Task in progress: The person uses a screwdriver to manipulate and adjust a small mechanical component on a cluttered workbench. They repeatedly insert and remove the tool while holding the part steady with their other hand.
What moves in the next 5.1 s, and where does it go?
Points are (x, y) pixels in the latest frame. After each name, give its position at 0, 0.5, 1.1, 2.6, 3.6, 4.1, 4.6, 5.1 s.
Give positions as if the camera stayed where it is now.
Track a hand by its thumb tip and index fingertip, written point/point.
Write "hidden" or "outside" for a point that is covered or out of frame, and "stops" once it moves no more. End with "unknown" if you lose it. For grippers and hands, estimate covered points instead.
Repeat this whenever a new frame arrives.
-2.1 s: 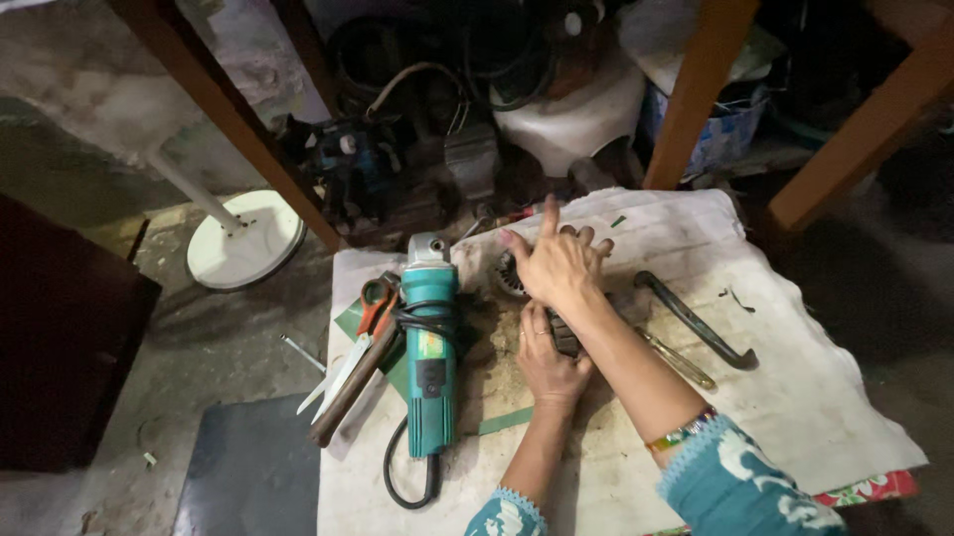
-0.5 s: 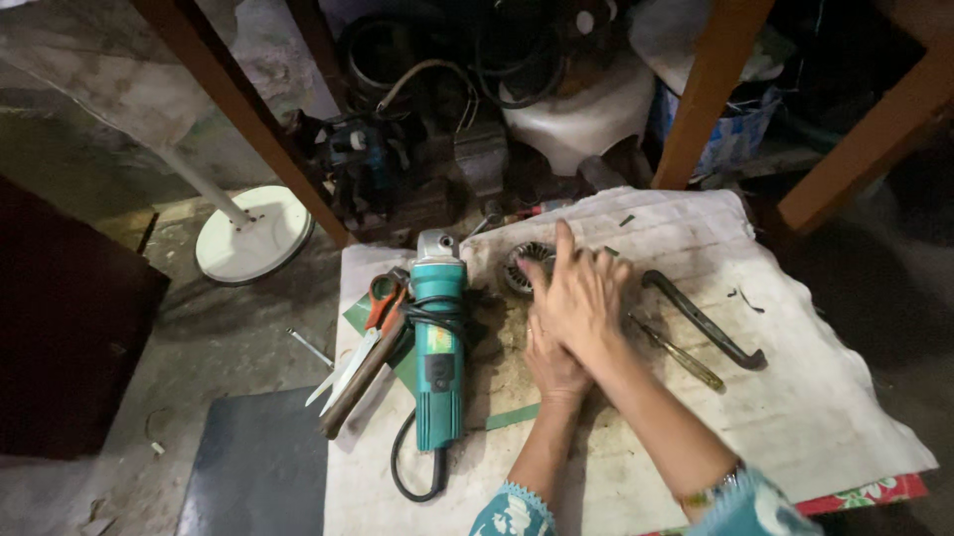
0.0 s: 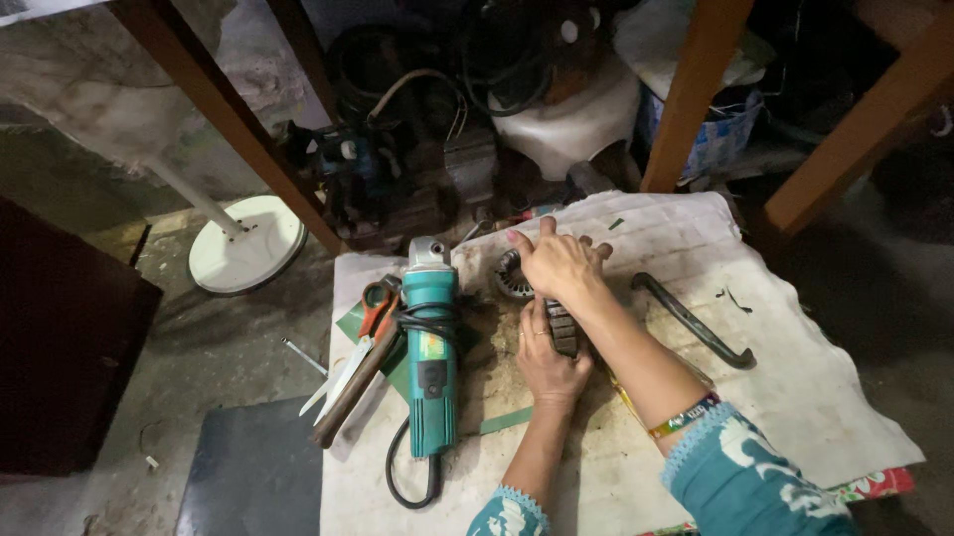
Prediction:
right hand: (513, 229)/(552, 216) (513, 248)/(555, 207) (514, 261)/(558, 216) (515, 238)/(556, 204) (519, 244)/(553, 222) (523, 250)/(565, 217) (533, 278)/(572, 233) (520, 235)/(553, 213)

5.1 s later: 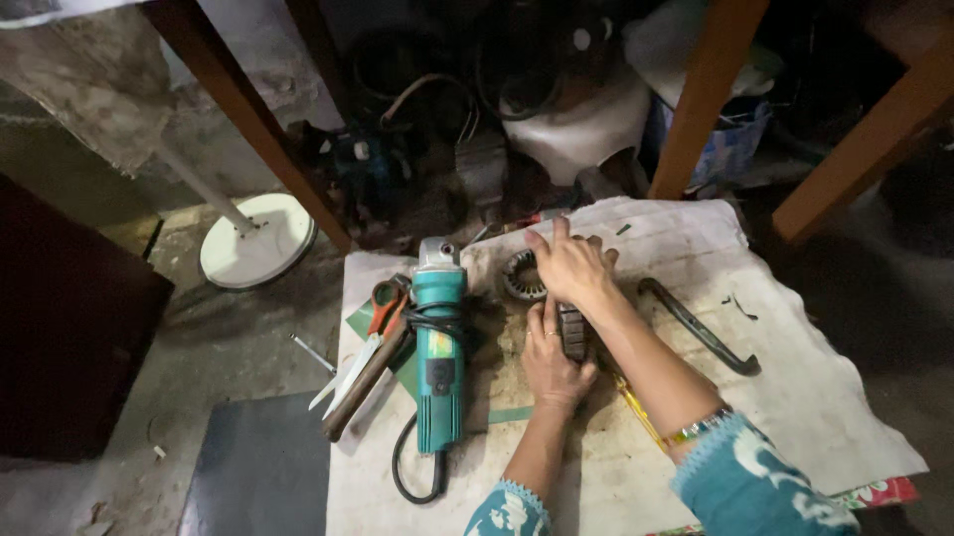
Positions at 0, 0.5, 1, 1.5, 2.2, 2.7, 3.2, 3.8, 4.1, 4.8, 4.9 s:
ribbed metal motor core with shaft: (571, 326) (571, 334) (573, 334) (575, 335) (572, 325) (569, 318) (573, 343) (573, 330) (573, 349) (573, 327) (575, 340)
left hand: (591, 358)/(549, 296) (590, 349)/(550, 300) (601, 343)/(557, 300) (598, 348)/(554, 301) (587, 328)/(563, 301) (590, 357)/(547, 294) (592, 347)/(554, 305) stops
right hand: (531, 239)/(564, 219) (536, 243)/(573, 217) (542, 275)/(583, 236) (534, 252)/(566, 232) (528, 278)/(568, 235) (672, 278)/(664, 278) (509, 285)/(523, 224) (531, 275)/(511, 212) (509, 278)/(533, 217) (498, 262)/(536, 229) (501, 268)/(540, 221)

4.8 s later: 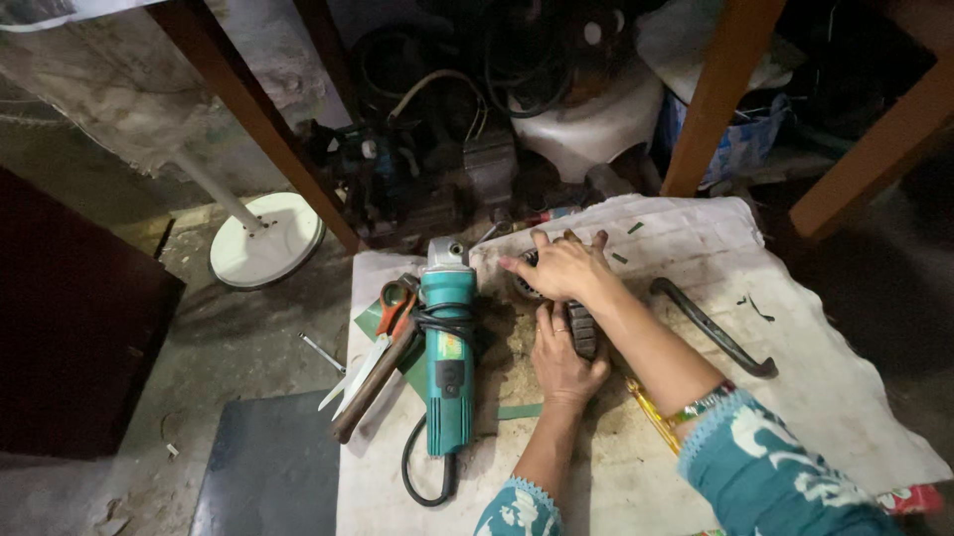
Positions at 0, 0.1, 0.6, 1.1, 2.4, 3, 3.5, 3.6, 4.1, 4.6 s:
right hand: (506, 260)/(544, 226) (509, 266)/(548, 218) (515, 246)/(553, 205) (511, 255)/(555, 205) (511, 256)/(551, 214) (518, 261)/(561, 210) (520, 293)/(564, 229) (518, 265)/(564, 212) (517, 274)/(553, 217) (521, 253)/(554, 213)

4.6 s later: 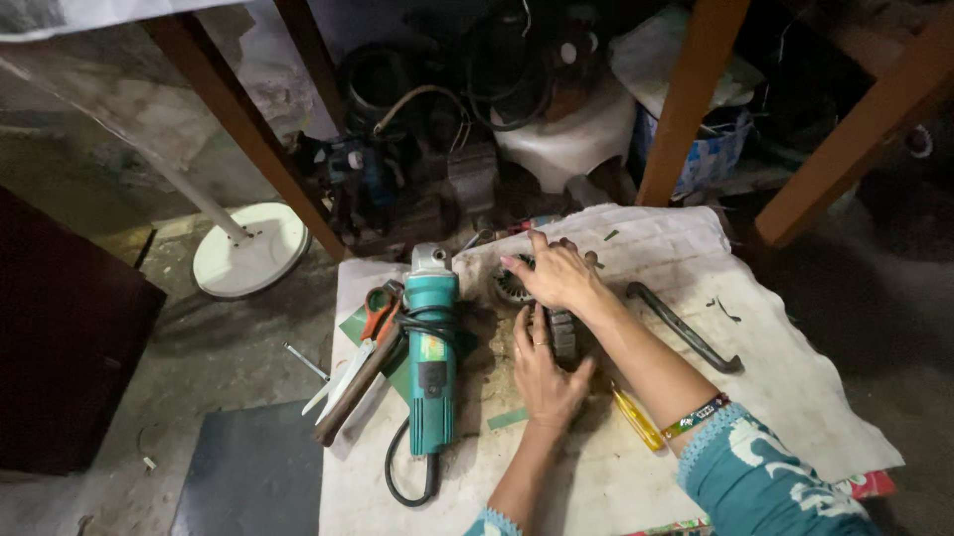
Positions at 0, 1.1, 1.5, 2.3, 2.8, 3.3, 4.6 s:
left hand: (593, 358)/(537, 302) (580, 350)/(540, 306) (585, 360)/(544, 304) (579, 354)/(541, 301) (577, 356)/(544, 310) (582, 340)/(552, 299) (587, 343)/(545, 298)
right hand: (505, 261)/(537, 224) (497, 265)/(535, 224) (496, 256)/(538, 228) (495, 253)/(532, 219) (494, 268)/(534, 219) (488, 300)/(530, 234) (510, 291)/(541, 232)

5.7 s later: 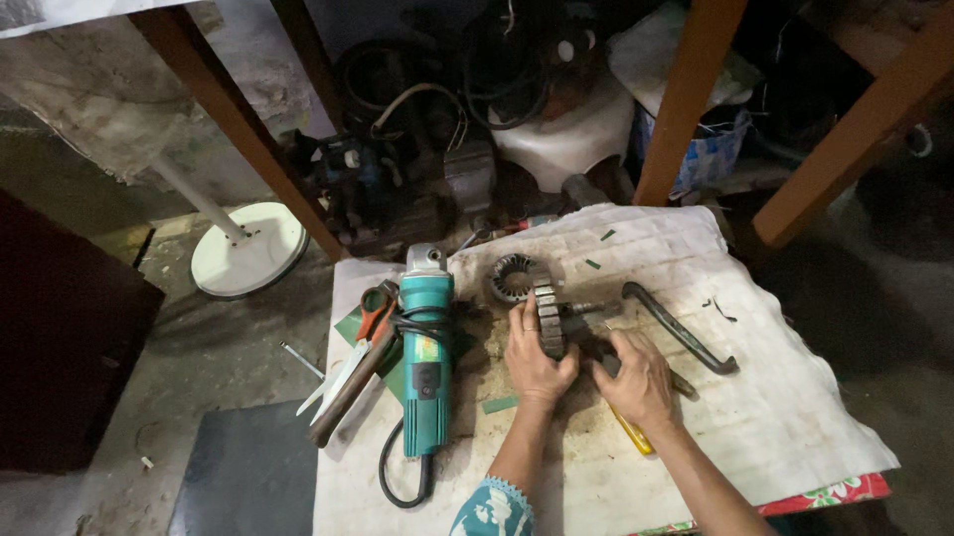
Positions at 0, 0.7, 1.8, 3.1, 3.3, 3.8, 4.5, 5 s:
dark piece of sandpaper: (601, 354) (600, 357) (600, 313) (584, 356) (581, 375) (590, 395) (609, 391) (579, 310)
left hand: (572, 344)/(532, 290) (574, 345)/(533, 289) (573, 343)/(532, 288) (580, 363)/(565, 340) (579, 359)/(580, 352) (581, 369)/(563, 368) (592, 381)/(573, 382) (587, 355)/(515, 312)
right hand: (595, 363)/(606, 337) (592, 370)/(597, 342) (594, 311)/(598, 291) (595, 350)/(598, 336) (587, 358)/(589, 346) (591, 391)/(589, 364) (599, 412)/(597, 380) (599, 319)/(583, 298)

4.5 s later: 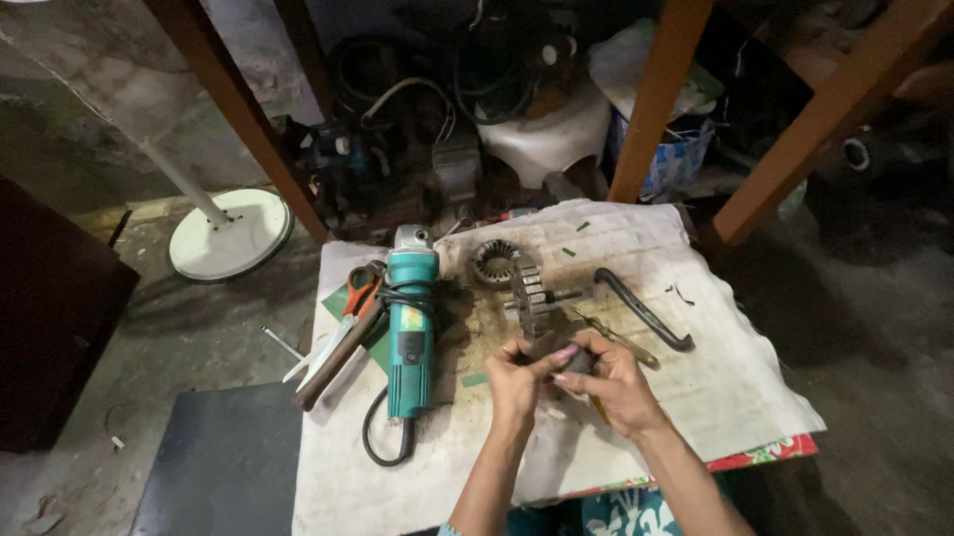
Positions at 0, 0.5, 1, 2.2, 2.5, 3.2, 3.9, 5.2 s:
dark piece of sandpaper: (577, 362) (552, 291) (556, 296) hidden hidden hidden hidden hidden
left hand: (562, 353)/(545, 354) (558, 328)/(495, 287) (552, 321)/(510, 284) (551, 270)/(536, 266) (541, 258)/(530, 258) (544, 267)/(539, 269) (539, 256)/(539, 250) (542, 269)/(539, 262)
right hand: (567, 380)/(567, 352) (570, 299)/(557, 280) (564, 306)/(550, 291) (558, 332)/(553, 315) (556, 320)/(555, 299) (542, 323)/(537, 320) (561, 315)/(563, 313) (541, 313)/(535, 317)

